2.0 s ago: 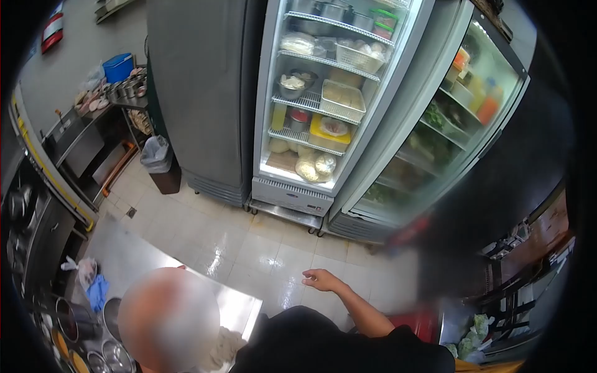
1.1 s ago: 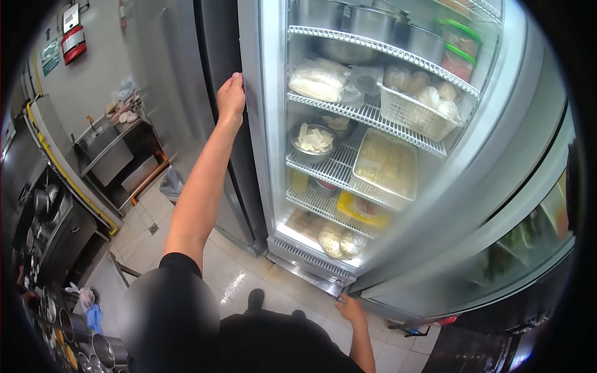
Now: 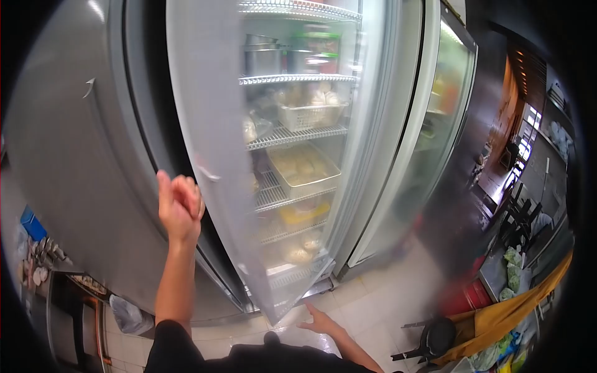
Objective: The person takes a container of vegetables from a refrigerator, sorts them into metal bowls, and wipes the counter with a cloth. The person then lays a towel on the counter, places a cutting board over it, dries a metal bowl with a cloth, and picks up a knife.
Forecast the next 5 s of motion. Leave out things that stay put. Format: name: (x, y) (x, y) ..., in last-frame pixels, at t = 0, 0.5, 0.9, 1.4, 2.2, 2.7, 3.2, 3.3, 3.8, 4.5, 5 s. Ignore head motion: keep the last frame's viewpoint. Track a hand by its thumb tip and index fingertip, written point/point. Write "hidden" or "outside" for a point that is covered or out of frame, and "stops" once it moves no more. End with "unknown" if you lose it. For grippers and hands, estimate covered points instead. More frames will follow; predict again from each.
glass refrigerator door: (285, 149) (450, 180) (457, 185) (450, 151) (450, 151) (450, 151) (450, 151) (450, 151) (465, 193) (283, 160) (289, 187)
green-lidded tub of pale food: (323, 41) (323, 41) (330, 45) (330, 39) (262, 63) (315, 52) (331, 48) (332, 49) (334, 59) hidden hidden
clear plastic tub of leafy greens: hidden (308, 44) (308, 44) (305, 45) (302, 45) (343, 57) (384, 141) (394, 151) (371, 268) (351, 372) (358, 321)
round green plastic lid: hidden (307, 38) (307, 38) (304, 37) (300, 37) (355, 53) (393, 130) (406, 142) (380, 267) (336, 367) (371, 327)
left hand: (157, 172)/(187, 201) (332, 67)/(309, 49) (344, 39)/(316, 25) (337, 33)/(319, 20) (254, 70)/(240, 63) (320, 32)/(305, 27) (341, 31)/(333, 25) (356, 55)/(344, 42) (350, 241)/(386, 249) (373, 349)/(386, 364) (353, 307)/(370, 306)
right hand: (298, 323)/(304, 302) (351, 335)/(366, 330) (394, 315)/(407, 313) (354, 169)/(360, 161) (295, 42)/(310, 36) (357, 54)/(370, 55) (397, 159)/(420, 160) (406, 176)/(430, 176) (511, 203)/(521, 206) (351, 347)/(393, 320) (375, 342)/(396, 315)

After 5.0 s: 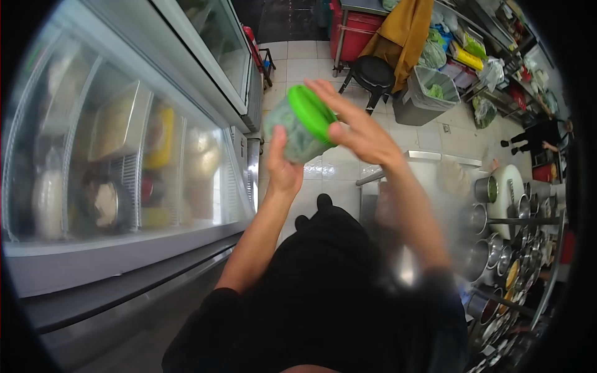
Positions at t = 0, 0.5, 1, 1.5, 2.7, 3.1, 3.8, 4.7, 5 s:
clear plastic tub of leafy greens: (297, 129) (311, 102) (398, 77) (450, 90) (530, 173) (527, 192) stops
round green plastic lid: (312, 114) (321, 96) (418, 80) (463, 97) hidden (519, 187) hidden hidden hidden
bunch of chopped leafy greens: hidden hidden (404, 70) (457, 85) (534, 172) (532, 190) (532, 188) (543, 194) (525, 201)
left hand: (272, 127)/(286, 107) (288, 83)/(319, 77) (400, 54)/(416, 71) (463, 80)/(469, 97) (536, 165)/(529, 177) (532, 188)/(525, 190) (539, 187)/(536, 193) (542, 185)/(539, 193) (537, 183)/(536, 185)
right hand: (339, 118)/(316, 78) (314, 96)/(299, 65) (438, 63)/(427, 57) (471, 75)/(480, 84) (537, 171)/(535, 184) (535, 189)/(536, 200) (531, 188)/(532, 193) (542, 193)/(543, 199) (523, 200)/(525, 206)

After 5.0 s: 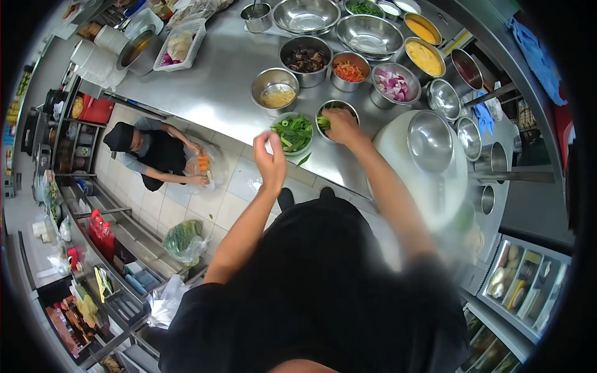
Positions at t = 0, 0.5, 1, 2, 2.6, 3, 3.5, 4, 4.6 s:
clear plastic tub of leafy greens: (292, 134) (292, 134) (292, 134) (292, 134) (292, 134) (288, 137) (259, 151) (235, 143) outside
round green plastic lid: hidden (294, 151) (294, 151) (294, 151) (294, 151) (306, 134) (295, 140) (239, 136) hidden
bunch of chopped leafy greens: (325, 122) (331, 126) (340, 117) (337, 110) (339, 119) stops
left hand: (276, 134)/(273, 131) (301, 163)/(298, 160) (288, 176)/(286, 173) (330, 122)/(327, 119) (284, 136)/(267, 136) (276, 146)/(273, 137) (245, 158)/(245, 144) (209, 144)/(216, 127) unknown
right hand: (328, 128)/(323, 112) (331, 125)/(328, 107) (308, 118)/(305, 118) (340, 122)/(339, 122) (451, 176)/(455, 168) (319, 162)/(314, 152) (305, 120)/(304, 118) (279, 119)/(277, 112) (421, 194)/(422, 181)

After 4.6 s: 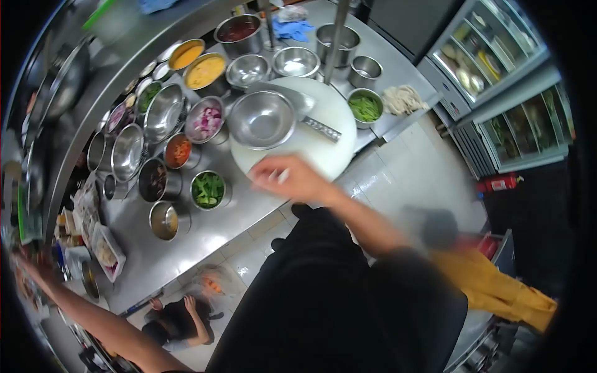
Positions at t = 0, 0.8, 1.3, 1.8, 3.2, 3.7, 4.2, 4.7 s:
small steel pot: (209, 190) (209, 190) (209, 190) (209, 190) (283, 163) (281, 167) (283, 162) (283, 162)
small steel pot: (365, 107) (258, 108) (352, 80) (361, 98) stops
bunch of chopped leafy greens: (209, 190) (209, 190) (209, 190) (209, 190) (283, 169) hidden hidden hidden
handful of sliced green leaves: hidden hidden hidden hidden (278, 133) (278, 166) (280, 151) (285, 167)
left hand: (21, 254)/(23, 244) (226, 177)/(220, 168) (215, 199)/(210, 193) (230, 163)/(225, 160) (266, 174)/(261, 175) (257, 173)/(248, 157) (276, 170)/(268, 153) (271, 168)/(271, 165)
right hand: (259, 184)/(254, 173) (285, 106)/(276, 117) (372, 87)/(367, 90) (320, 114)/(325, 96) (270, 121)/(258, 114) (276, 176)/(259, 157) (290, 169)/(276, 160) (288, 164)/(273, 156)

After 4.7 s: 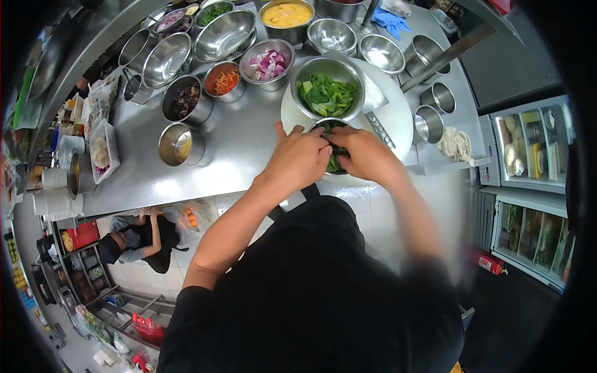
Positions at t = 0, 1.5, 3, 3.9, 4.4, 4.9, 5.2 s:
small steel pot: (332, 145) (332, 145) (332, 145) (332, 145) (332, 145) (327, 150) (308, 152)
handful of sliced green leaves: (333, 152) (331, 153) (334, 147) (334, 147) (342, 130) (325, 150) (308, 152)
left hand: (325, 149)/(324, 146) (317, 138)/(322, 117) (315, 71)/(314, 66) (340, 69)/(332, 58) (329, 138)/(335, 121) (304, 141)/(297, 139) (282, 148)/(275, 147)
right hand: (342, 153)/(331, 137) (330, 162)/(321, 145) (358, 66)/(355, 56) (353, 71)/(350, 60) (329, 159)/(331, 134) (327, 138)/(329, 123) (332, 93)/(332, 82)

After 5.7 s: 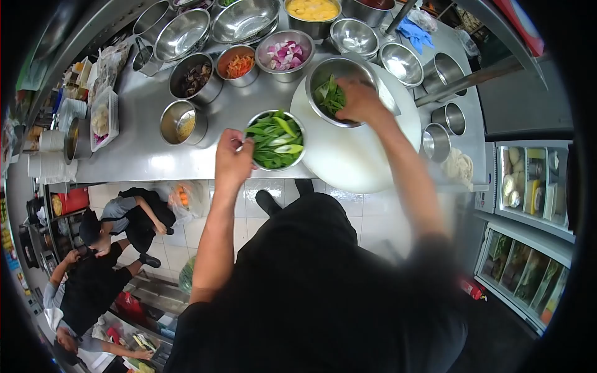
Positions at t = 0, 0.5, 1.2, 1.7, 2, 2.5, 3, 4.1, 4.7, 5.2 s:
small steel pot: (275, 140) (254, 139) (258, 133) stops
handful of sliced green leaves: (275, 140) (254, 139) (258, 133) (258, 133) (258, 133) (258, 133) (258, 133) (255, 135) (258, 121) (259, 134)
left hand: (250, 137)/(244, 138) (236, 140)/(233, 143) (223, 148)/(225, 145) (219, 170)/(220, 166) (227, 168)/(226, 165) (233, 166)/(232, 164) (245, 149)/(232, 141) (233, 141)/(228, 129) (248, 137)/(247, 135) (237, 138)/(232, 127)
right hand: (341, 104)/(338, 84) (364, 79)/(345, 63) (355, 90)/(345, 70) (348, 105)/(347, 94) (355, 92)/(353, 76) (373, 76)/(366, 71) (295, 117)/(295, 113) (254, 124)/(255, 122) (257, 134)/(259, 134) (334, 100)/(332, 96)

